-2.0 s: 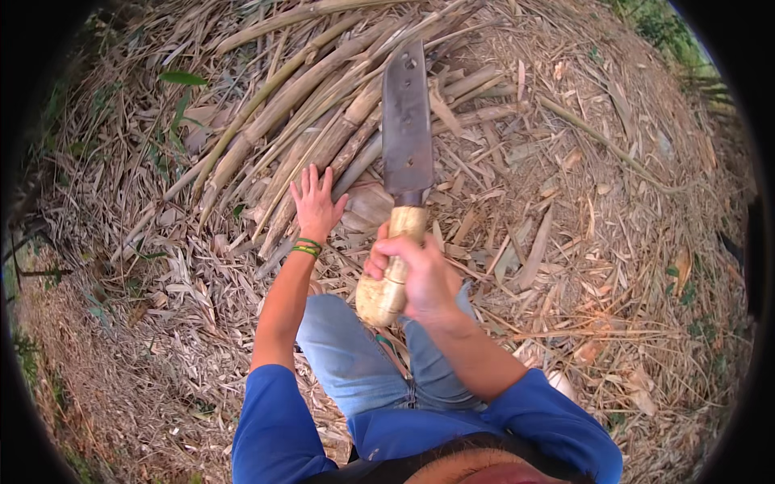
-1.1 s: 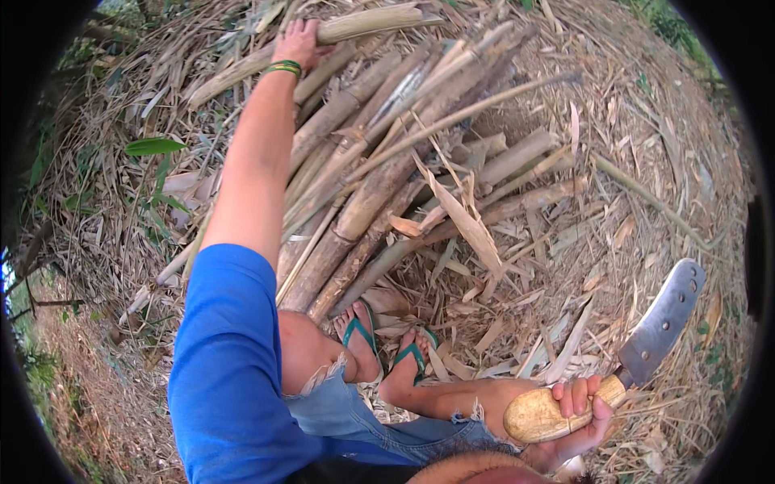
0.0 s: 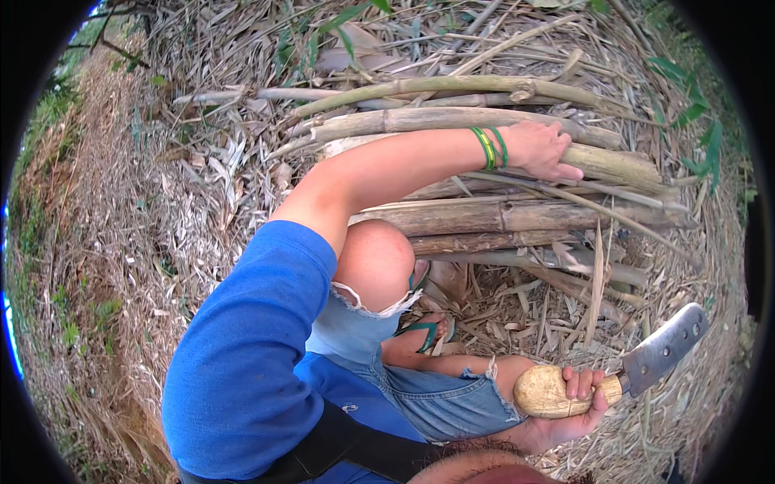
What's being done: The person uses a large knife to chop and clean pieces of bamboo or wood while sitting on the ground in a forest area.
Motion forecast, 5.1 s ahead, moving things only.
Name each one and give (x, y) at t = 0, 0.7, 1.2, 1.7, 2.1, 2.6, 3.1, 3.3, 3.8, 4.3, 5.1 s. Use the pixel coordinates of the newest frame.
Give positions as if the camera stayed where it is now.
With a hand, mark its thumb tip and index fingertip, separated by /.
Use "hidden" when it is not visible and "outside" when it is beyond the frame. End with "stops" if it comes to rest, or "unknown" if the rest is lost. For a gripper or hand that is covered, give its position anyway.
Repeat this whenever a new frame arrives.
large knife with wooden handle: (632, 376) (637, 376) (637, 374) (640, 380) (639, 381) (638, 368) (629, 389) (632, 378) (591, 456) (536, 395) outside
thick pale yellow bamboo piece: (509, 151) (488, 139) stops
olive-green bamboo pole: (448, 85) (443, 60) (517, 168) (567, 133) stops
gray-green bamboo pole: (327, 96) (327, 96) (327, 96) (342, 97) outside hidden (630, 164) (601, 160) (538, 166) stops
left hand: (572, 178)/(557, 142) (364, 77)/(356, 60) (358, 193)/(366, 181) (327, 101)/(328, 84) (249, 26)/(240, 17) unknown
right hand: (601, 389)/(600, 380) (607, 380)/(606, 374) (608, 379)/(606, 371) (612, 383)/(611, 374) (613, 381)/(610, 375) (609, 369)/(606, 361) (599, 389)/(599, 380) (600, 379)/(600, 368) (570, 454)/(571, 443) (527, 390)/(519, 401) outside

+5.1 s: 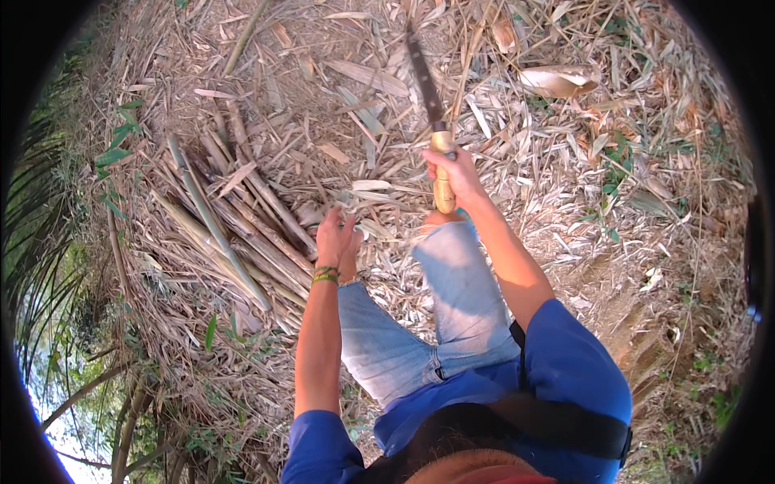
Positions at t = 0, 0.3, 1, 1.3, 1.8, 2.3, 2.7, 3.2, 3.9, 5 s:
large knife with wooden handle: (437, 121) (525, 137) (560, 145) (561, 154) (544, 189) (538, 308) (495, 438) (496, 440) (476, 479) (488, 422)
long thin tan bamboo stick: (470, 54) (470, 54) (470, 54) (506, 73) (541, 130) (552, 347) outside outside outside outside
left hand: (354, 218)/(341, 208) (439, 149)/(420, 140) (462, 122)/(439, 112) (461, 121)/(454, 122) (467, 173)/(472, 177) (446, 393)/(439, 398) (472, 464)/(474, 459) (542, 417)/(546, 410) (563, 470)/(565, 471) (487, 443)/(477, 446)
right hand: (425, 153)/(430, 155) (503, 153)/(506, 157) (550, 158)/(547, 159) (550, 168)/(550, 172) (533, 213)/(532, 212) (539, 330)/(537, 322) (515, 431)/(509, 423) (517, 431)/(507, 428) (490, 473)/(485, 469) (503, 417)/(500, 412)

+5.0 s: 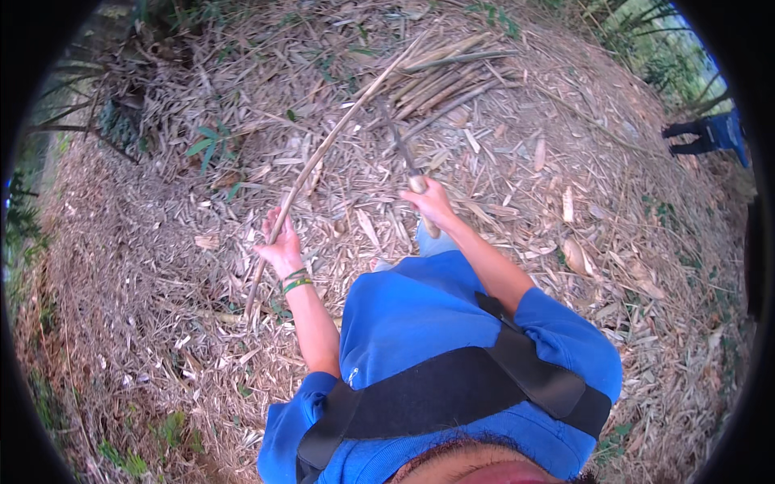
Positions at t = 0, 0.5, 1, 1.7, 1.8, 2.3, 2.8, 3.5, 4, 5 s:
large knife with wooden handle: (409, 166) (532, 196) (450, 163) (393, 181) (395, 179) (397, 161) (420, 145) (396, 177) (424, 185) (455, 180)
long thin tan bamboo stick: (329, 139) (414, 58) (478, 57) (478, 57) (478, 57) (478, 57) (478, 57) (478, 57) hidden hidden
slender tan bamboo stick: hidden hidden (312, 158) (312, 158) (334, 188) (288, 173) (321, 109) (354, 81) hidden hidden
slender tan bamboo stick: hidden hidden hidden hidden hidden (330, 132) (330, 132) (383, 87) hidden hidden
thin dry twig: hidden hidden hidden hidden hidden (376, 176) (376, 176) hidden hidden (407, 217)
left hand: (250, 250)/(265, 221) (363, 89)/(387, 108) (369, 246)/(368, 259) (366, 252)/(361, 259) (358, 242)/(360, 250) (305, 241)/(308, 246) (332, 145)/(331, 147) (334, 124)/(327, 130) (429, 56)/(418, 48) (405, 206)/(402, 205)
right hand: (401, 193)/(408, 189) (518, 212)/(522, 215) (449, 181)/(453, 181) (394, 195)/(397, 193) (396, 193)/(399, 192) (394, 176)/(398, 173) (415, 159)/(417, 156) (392, 191)/(395, 191) (415, 193)/(424, 190) (441, 187)/(445, 189)

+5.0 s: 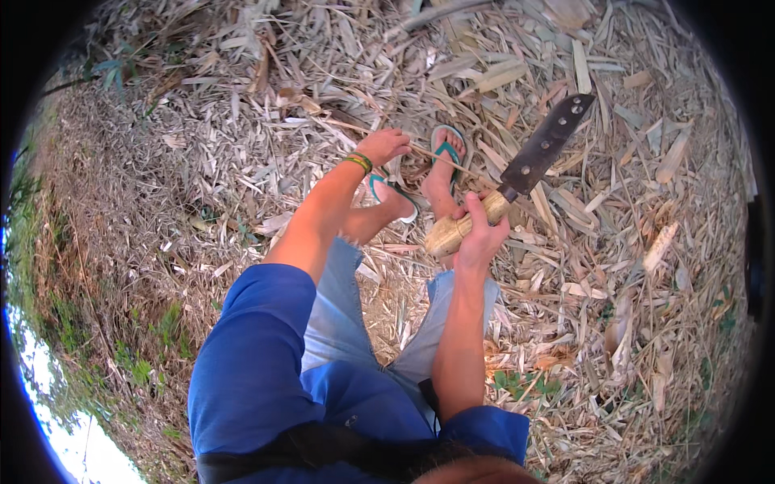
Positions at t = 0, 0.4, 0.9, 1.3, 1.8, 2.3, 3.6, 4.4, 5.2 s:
large knife with wooden handle: (515, 184) (489, 224) (485, 373) (503, 325) (417, 119) outside hidden hidden hidden
left hand: (408, 149)/(403, 143) (339, 158)/(340, 129) (255, 308)/(263, 306) (278, 330)/(290, 331) (184, 271)/(195, 269) (163, 61)/(161, 60) (98, 34)/(103, 31) unknown
right hand: (471, 193)/(480, 194) (415, 259)/(436, 242) (451, 383)/(462, 379) (482, 338)/(483, 344) (412, 172)/(422, 181) (259, 13)/(265, 13) unknown

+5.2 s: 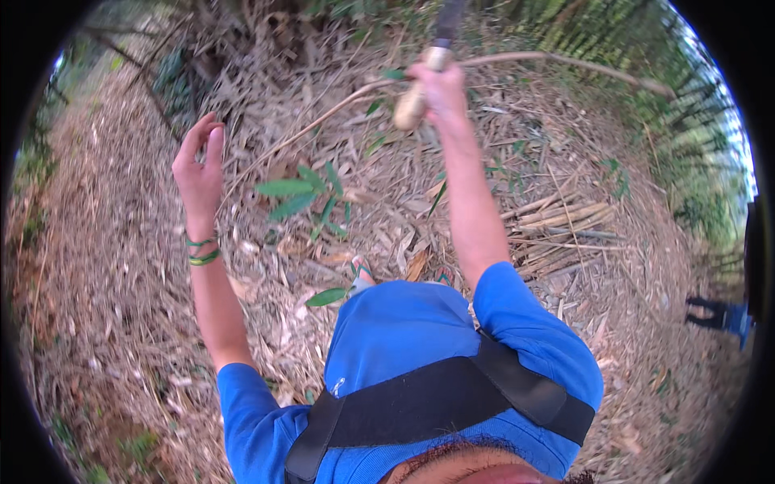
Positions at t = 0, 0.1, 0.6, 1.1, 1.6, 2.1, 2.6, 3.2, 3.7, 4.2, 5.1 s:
large knife with wooden handle: (443, 39) (427, 26) (276, 54) (315, 197) (249, 86) (231, 192) (195, 123) (211, 227) (235, 233) (103, 171) (219, 275)
long bamboo branch with knobby end: (430, 70) (440, 53) outside (248, 110) (115, 375) (96, 334) (97, 369) (114, 393) (119, 402) (110, 409) (84, 333)
left hand: (217, 130)/(213, 115) (248, 99)/(244, 83) (553, 0)/outside unknown
right hand: (407, 70)/(420, 61) (395, 58)/(405, 52) (272, 105)/(276, 81) (322, 235)/(328, 230) (242, 145)/(266, 149) (233, 228)/(235, 229) (208, 166)/(215, 164) (223, 243)/(228, 240) (254, 262)/(257, 259) (137, 239)/(145, 244) (225, 237)/(225, 232)

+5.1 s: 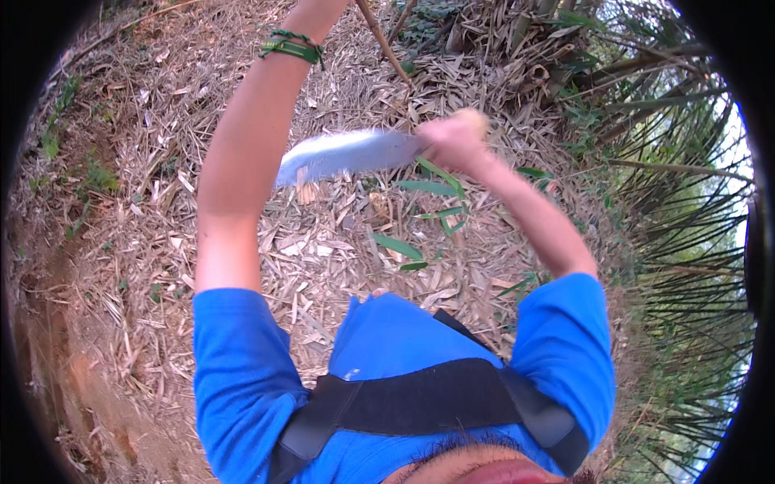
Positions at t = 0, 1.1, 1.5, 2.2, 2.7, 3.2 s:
large knife with wooden handle: (402, 146) (484, 174) (462, 164) (469, 249) (511, 364) (446, 439)
long bamboo branch with knobby end: (367, 15) (295, 40) (273, 107) (263, 68) (582, 257) (552, 386)
left hand: outside (213, 51)/(256, 38) (178, 129)/(220, 130) (153, 60)/(190, 81) (598, 244)/(597, 243) (571, 397)/(575, 390)
right hand: (443, 136)/(444, 134) (480, 198)/(481, 202) (454, 180)/(462, 194) (459, 263)/(459, 266) (496, 363)/(494, 366) (441, 431)/(437, 430)

